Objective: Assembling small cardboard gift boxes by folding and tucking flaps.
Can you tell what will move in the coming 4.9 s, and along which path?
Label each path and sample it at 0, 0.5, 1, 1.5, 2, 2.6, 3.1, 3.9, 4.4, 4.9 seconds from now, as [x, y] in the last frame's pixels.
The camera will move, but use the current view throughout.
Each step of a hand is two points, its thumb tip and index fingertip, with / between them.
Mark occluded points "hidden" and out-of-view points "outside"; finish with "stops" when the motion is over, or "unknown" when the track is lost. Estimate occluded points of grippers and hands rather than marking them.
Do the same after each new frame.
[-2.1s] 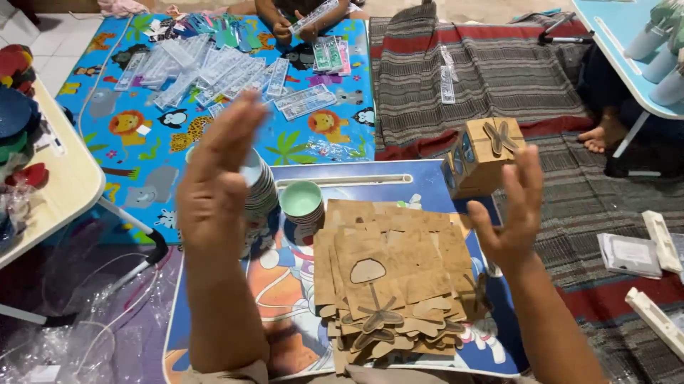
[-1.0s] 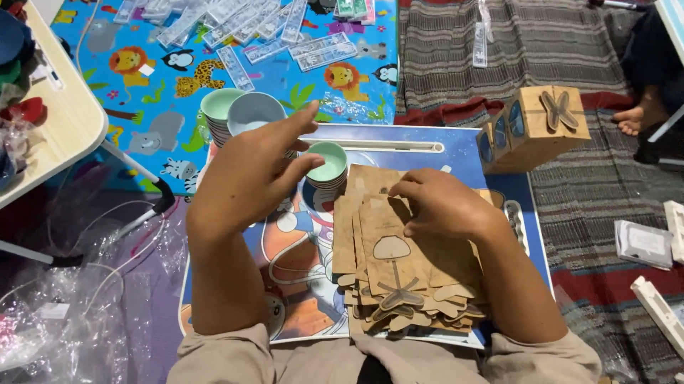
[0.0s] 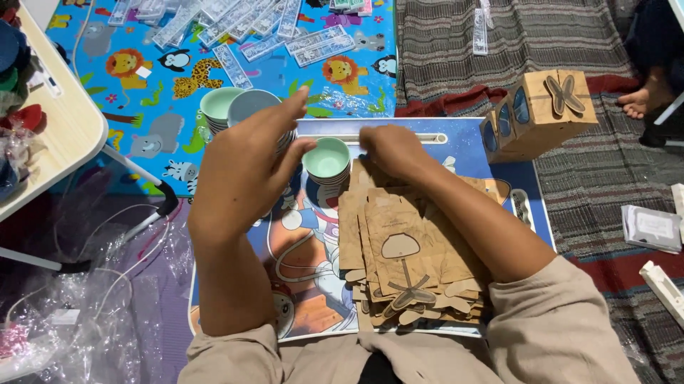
brown cardboard gift box: [419, 243] [419, 243] [419, 243] [419, 243] [419, 243] [426, 256] [450, 267] [485, 264] [479, 134] [527, 191]
left hand: [314, 141]/[307, 87] [290, 140]/[269, 81] [340, 173]/[344, 122] [318, 176]/[315, 115] [318, 180]/[311, 116] [349, 189]/[348, 135] [412, 226]/[409, 215] [397, 271]/[384, 234] [420, 205]/[389, 144] [419, 239]/[390, 101]
right hand: [370, 151]/[367, 148] [429, 188]/[410, 178] [403, 230]/[395, 198] [404, 242]/[401, 204] [399, 241]/[402, 200] [400, 244]/[401, 203] [435, 217]/[422, 196] [475, 228]/[457, 218] [502, 183]/[486, 175] [495, 224]/[467, 209]

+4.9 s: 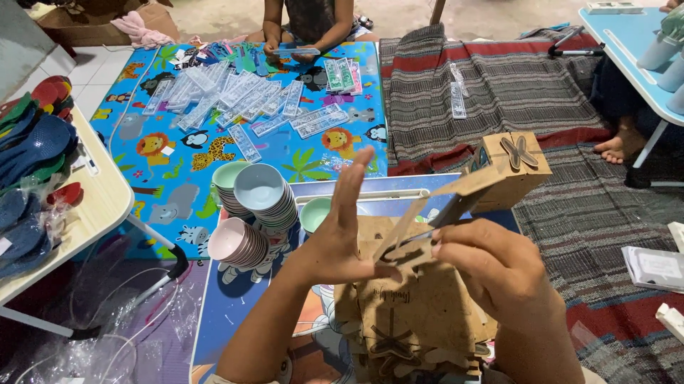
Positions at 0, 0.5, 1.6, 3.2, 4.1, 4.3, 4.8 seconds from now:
brown cardboard gift box: [427, 226] [409, 221] [404, 238] [392, 224] [403, 229] [400, 230] [394, 213]
left hand: [403, 280]/[363, 170] [419, 268]/[361, 177] [379, 254]/[391, 195] [383, 287]/[355, 168] [394, 296]/[386, 212] [394, 265]/[380, 215] [372, 236]/[365, 204]
right hand: [458, 261]/[436, 251] [443, 268]/[430, 258] [442, 237]/[433, 232] [437, 265]/[456, 153] [412, 272]/[409, 217] [419, 275]/[413, 222] [419, 304]/[426, 215]

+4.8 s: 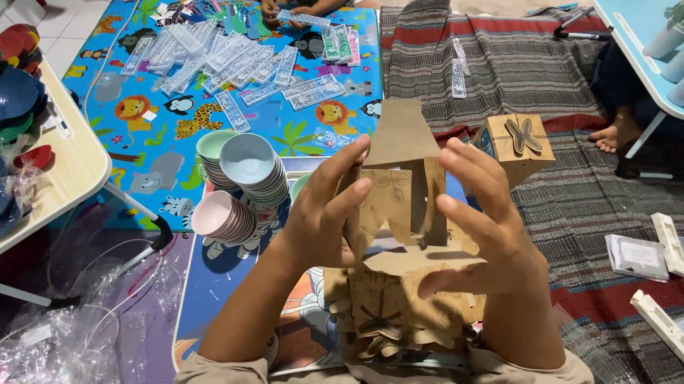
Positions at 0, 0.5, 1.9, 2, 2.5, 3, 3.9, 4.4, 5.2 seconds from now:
brown cardboard gift box: [400, 197] [404, 200] [398, 181] [397, 181] [388, 223] [391, 220] [413, 244] [378, 225] [384, 170]
left hand: [372, 220]/[371, 187] [382, 230]/[384, 175] [382, 243]/[343, 131] [382, 237]/[342, 131] [382, 207]/[395, 198] [335, 217]/[373, 200] [349, 246]/[348, 246] [337, 214]/[340, 206] [344, 209]/[340, 170]
right hand: [421, 294]/[438, 202] [423, 293]/[430, 207] [444, 231]/[437, 203] [447, 208]/[444, 214] [395, 246]/[396, 232] [429, 219]/[417, 229] [455, 227]/[437, 224] [432, 265]/[478, 134] [382, 246]/[443, 148]

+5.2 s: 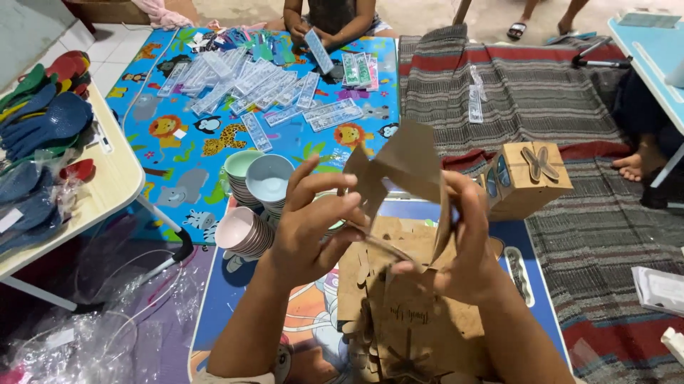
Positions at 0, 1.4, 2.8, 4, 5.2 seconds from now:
brown cardboard gift box: [401, 197] [412, 218] [418, 249] [413, 235] [407, 230]
left hand: [362, 233]/[360, 196] [385, 240]/[291, 195] [397, 298]/[399, 234] [408, 259]/[429, 261] [395, 272]/[389, 207]
right hand: [396, 270]/[457, 178] [453, 291]/[454, 276] [473, 318]/[472, 242] [422, 256]/[473, 166] [489, 248]/[474, 176]

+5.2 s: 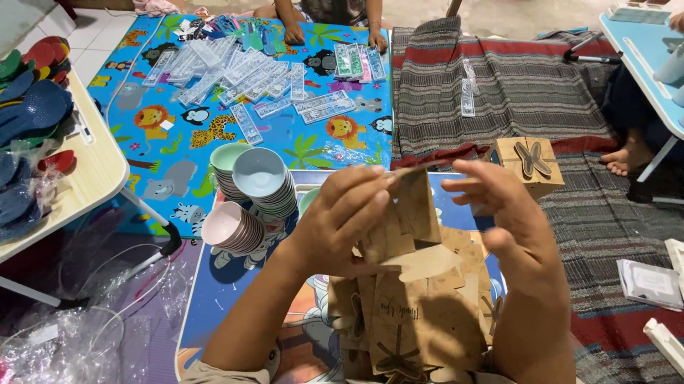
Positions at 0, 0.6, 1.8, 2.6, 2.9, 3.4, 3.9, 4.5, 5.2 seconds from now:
brown cardboard gift box: [406, 222] [389, 202] [394, 253] [384, 255] [388, 239] [398, 236] [410, 257] [139, 137] [196, 154]
small green bowl: [309, 202] [309, 202] [309, 202] [309, 202] [309, 202] [309, 202] [309, 202] [309, 202] [298, 215]
left hand: [393, 265]/[388, 198] [369, 264]/[372, 207] [388, 297]/[396, 204] [379, 291]/[400, 200] [386, 286]/[398, 214] [374, 283]/[395, 229] [409, 303]/[415, 199] [55, 181]/[83, 114] [107, 165]/[155, 120]
right hand: [491, 241]/[475, 167] [422, 221]/[419, 220] [429, 246]/[460, 194] [418, 249]/[411, 244] [437, 247]/[418, 229] [425, 290]/[424, 227] [396, 290]/[398, 241] [330, 248]/[317, 221] [326, 227]/[314, 222]

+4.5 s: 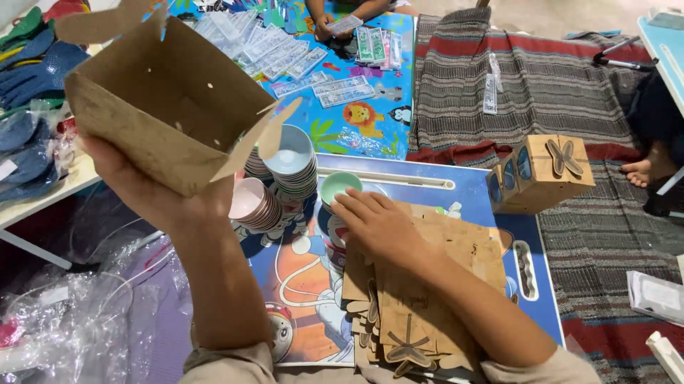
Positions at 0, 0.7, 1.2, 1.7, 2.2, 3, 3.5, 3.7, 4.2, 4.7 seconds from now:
brown cardboard gift box: [171, 101] [229, 123] [347, 165] [431, 181] [402, 155] [431, 205] [438, 195] [438, 195] [429, 204] [422, 178]
small green bowl: [340, 189] [330, 194] [458, 185] [456, 213] [407, 166] hidden hidden hidden hidden hidden
left hand: [89, 139]/[116, 73] [141, 127]/[189, 85] [280, 132]/[337, 85] [392, 157]/[435, 172] [346, 153]/[405, 139] [420, 197]/[399, 126] [416, 205]/[408, 128] [432, 227]/[403, 122] [419, 205]/[402, 124] [397, 192]/[390, 147]
right hand: [345, 233]/[334, 204] [342, 212]/[331, 206] [482, 217]/[480, 201] [467, 209]/[446, 180] [468, 227]/[482, 163] [474, 267]/[448, 194] [446, 209]/[463, 170] [448, 209]/[477, 168] [462, 205]/[467, 185] [461, 200]/[461, 170]

